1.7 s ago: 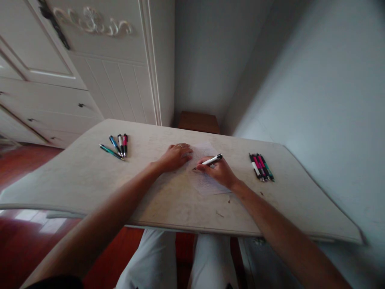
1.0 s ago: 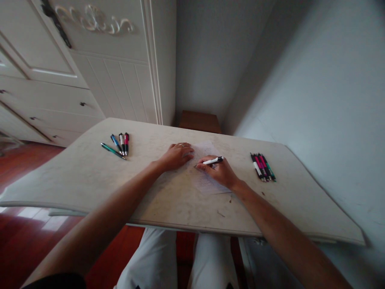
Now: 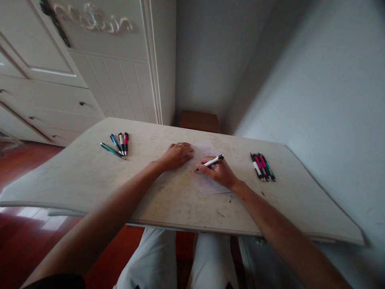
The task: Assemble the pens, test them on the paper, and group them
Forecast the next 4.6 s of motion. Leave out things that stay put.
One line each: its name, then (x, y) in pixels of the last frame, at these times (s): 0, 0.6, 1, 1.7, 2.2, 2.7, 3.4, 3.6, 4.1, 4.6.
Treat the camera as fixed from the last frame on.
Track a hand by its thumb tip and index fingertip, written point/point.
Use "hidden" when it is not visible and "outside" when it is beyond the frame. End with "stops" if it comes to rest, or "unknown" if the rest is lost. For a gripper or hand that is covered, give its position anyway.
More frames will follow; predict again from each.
right hand: (197, 166)/(198, 169) (197, 166)/(198, 168) (202, 158)/(201, 160) (196, 169)/(198, 173) (197, 170)/(201, 176) (198, 168)/(199, 172) (197, 168)/(197, 171) (196, 170)/(196, 173) (197, 169)/(197, 173) (199, 166)/(199, 170)

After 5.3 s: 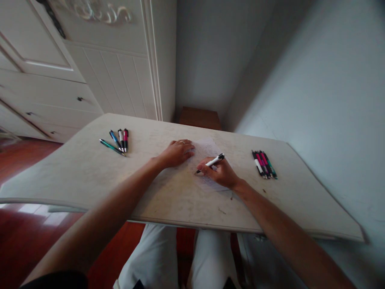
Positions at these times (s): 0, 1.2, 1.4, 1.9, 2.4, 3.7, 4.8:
white pen with black grip: (210, 164) (210, 163) (212, 163) (224, 152) (218, 150) (215, 151) (240, 147)
right hand: (198, 167)/(198, 172) (198, 167)/(198, 171) (200, 165)/(199, 169) (213, 151)/(211, 160) (216, 148)/(215, 135) (213, 151)/(219, 132) (239, 135)/(234, 138)

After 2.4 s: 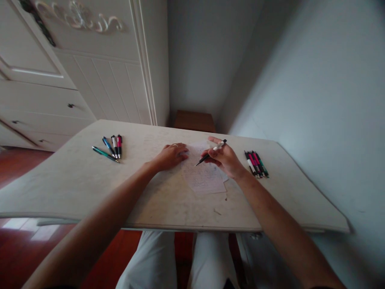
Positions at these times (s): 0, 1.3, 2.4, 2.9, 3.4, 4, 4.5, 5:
white pen with black grip: (211, 153) (209, 154) (232, 149) (227, 149) (231, 154) stops
right hand: (209, 151)/(208, 138) (206, 154)/(212, 135) (231, 138)/(227, 140) (225, 143)/(226, 140) (237, 136)/(235, 150) (237, 137)/(234, 148) (240, 134)/(233, 148) (239, 134)/(234, 148)

